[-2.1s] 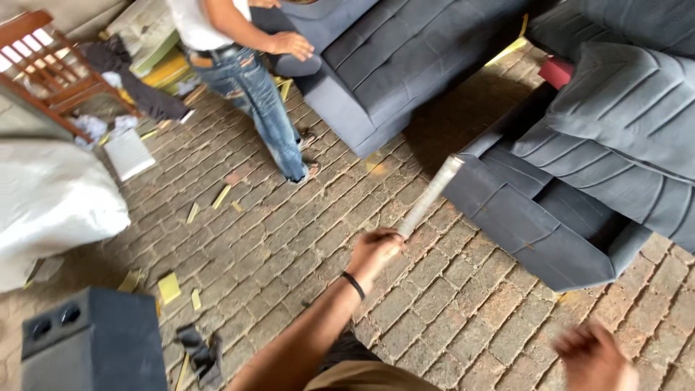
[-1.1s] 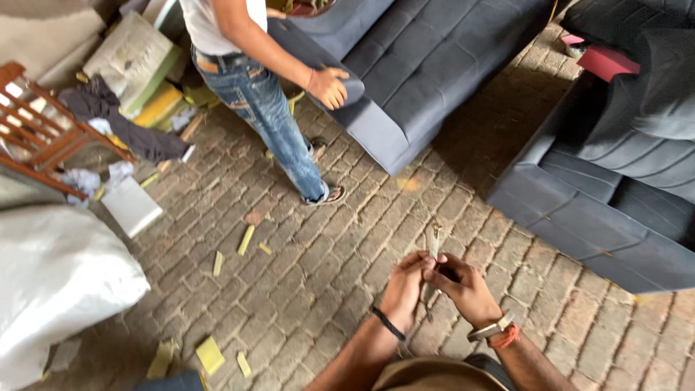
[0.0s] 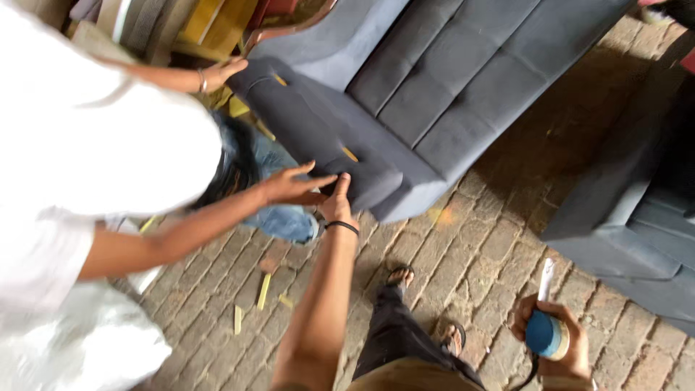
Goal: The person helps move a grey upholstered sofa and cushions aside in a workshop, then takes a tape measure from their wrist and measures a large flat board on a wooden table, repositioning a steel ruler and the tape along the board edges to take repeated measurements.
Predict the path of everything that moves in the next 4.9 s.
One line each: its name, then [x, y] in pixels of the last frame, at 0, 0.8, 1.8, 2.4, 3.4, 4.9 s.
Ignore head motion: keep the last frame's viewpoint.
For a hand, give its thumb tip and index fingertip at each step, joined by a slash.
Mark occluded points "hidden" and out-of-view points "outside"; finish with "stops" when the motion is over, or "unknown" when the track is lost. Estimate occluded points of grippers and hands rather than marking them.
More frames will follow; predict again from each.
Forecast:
blue and cream tape measure: [546, 335] [530, 274] [569, 312] [539, 285] [508, 291] [441, 205]
grey tufted sofa: [445, 92] [445, 92] [445, 92] [445, 92] [445, 92] [397, 141]
left hand: [346, 170]/[332, 167] [379, 246]/[376, 242] [381, 234]/[353, 220] [405, 246]/[408, 241] [424, 254]/[425, 256] [402, 218]/[390, 214]
right hand: [545, 301]/[529, 312] [531, 243]/[515, 252] [565, 277]/[550, 291] [552, 255]/[534, 269] [505, 271]/[505, 269] [433, 198]/[434, 196]

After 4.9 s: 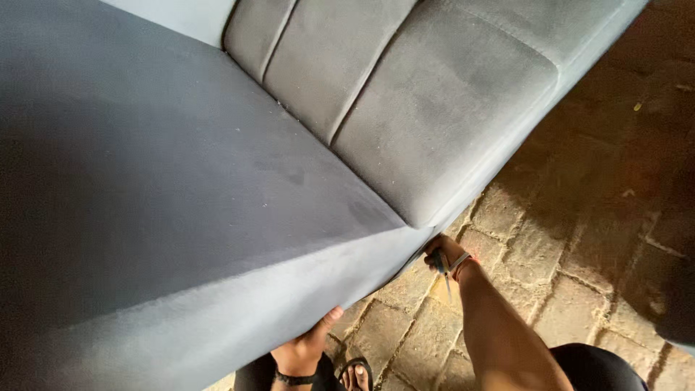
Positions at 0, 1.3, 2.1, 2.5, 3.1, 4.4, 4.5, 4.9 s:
blue and cream tape measure: [439, 261] outside hidden hidden hidden hidden hidden hidden
left hand: [339, 313]/[318, 299] outside outside outside outside outside/[144, 71] unknown
right hand: [422, 247]/[425, 243] outside unknown

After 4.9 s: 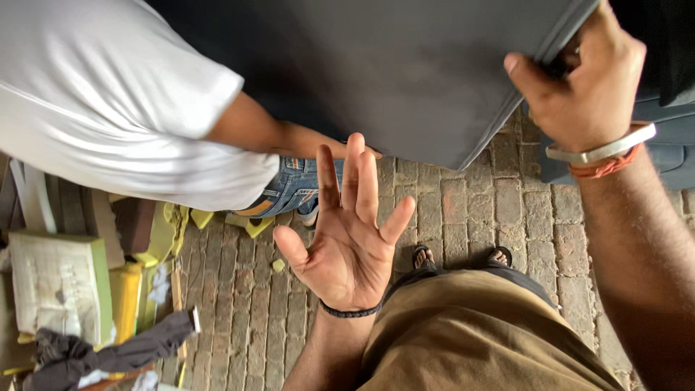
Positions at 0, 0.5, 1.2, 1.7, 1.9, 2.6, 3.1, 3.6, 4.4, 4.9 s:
grey tufted sofa: [402, 65] outside outside outside outside outside outside outside outside outside
left hand: [275, 229]/[322, 146] [516, 93]/outside [359, 36]/outside [341, 15]/outside outside [329, 17]/[336, 0] [419, 23]/[437, 26] outside outside outside
right hand: [526, 60]/[548, 31] [520, 49]/outside [420, 44]/outside outside outside outside outside outside outside outside

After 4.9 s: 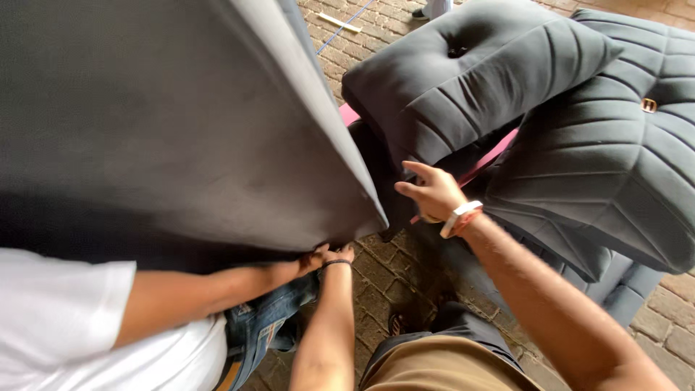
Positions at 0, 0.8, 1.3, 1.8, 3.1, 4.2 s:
blue and cream tape measure: [426, 206] hidden hidden hidden [371, 156] [286, 116]
grey tufted sofa: [185, 125] [197, 74] [252, 41] stops
grey buttoned cushion: [472, 78] [464, 71] [458, 76] [472, 77] [467, 103] [467, 103]
left hand: [321, 238]/[332, 234] [301, 160]/[301, 151] [312, 180]/[313, 170] [291, 174]/[297, 166] [292, 156]/[300, 152] [211, 111]/[219, 107]
right hand: [398, 188]/[406, 164] [404, 152]/[407, 140] [398, 143]/[409, 142] [398, 147]/[418, 136] [350, 135]/[354, 142] [273, 96]/[279, 105]

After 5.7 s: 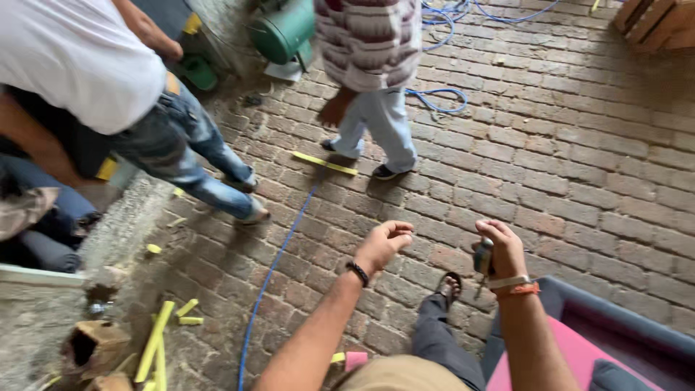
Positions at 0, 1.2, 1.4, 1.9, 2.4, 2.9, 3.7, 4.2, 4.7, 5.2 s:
blue and cream tape measure: [483, 256] outside outside outside outside outside outside outside outside outside
left hand: [406, 237]/[408, 229] outside outside outside outside outside outside outside outside outside
right hand: [480, 226]/[481, 227] outside outside outside outside outside outside outside outside outside

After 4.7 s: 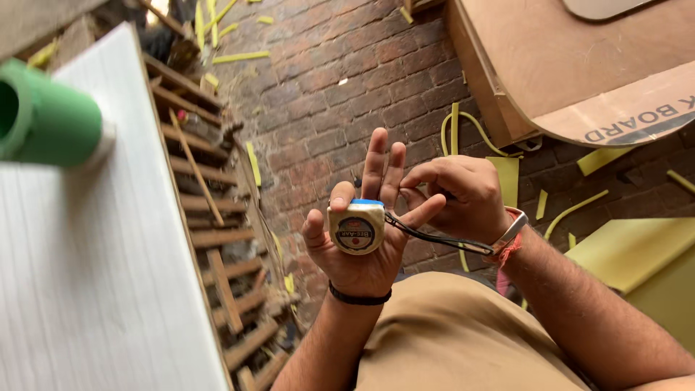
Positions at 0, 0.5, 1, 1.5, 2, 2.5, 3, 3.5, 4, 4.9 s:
blue and cream tape measure: [357, 227] [311, 42] outside outside outside outside outside outside outside [431, 70]
grey-beige board with rounded corners: [614, 7] [614, 7] [614, 7] [614, 7] [614, 7] [614, 7] [614, 7] [614, 7] [614, 7] [566, 34]
left hand: [313, 213]/[335, 214] [281, 18]/[302, 21] outside outside outside outside outside outside outside [444, 64]/[436, 73]
right hand: [406, 193]/[413, 185] [372, 56]/[381, 43] outside outside outside outside outside outside outside [600, 73]/[647, 74]

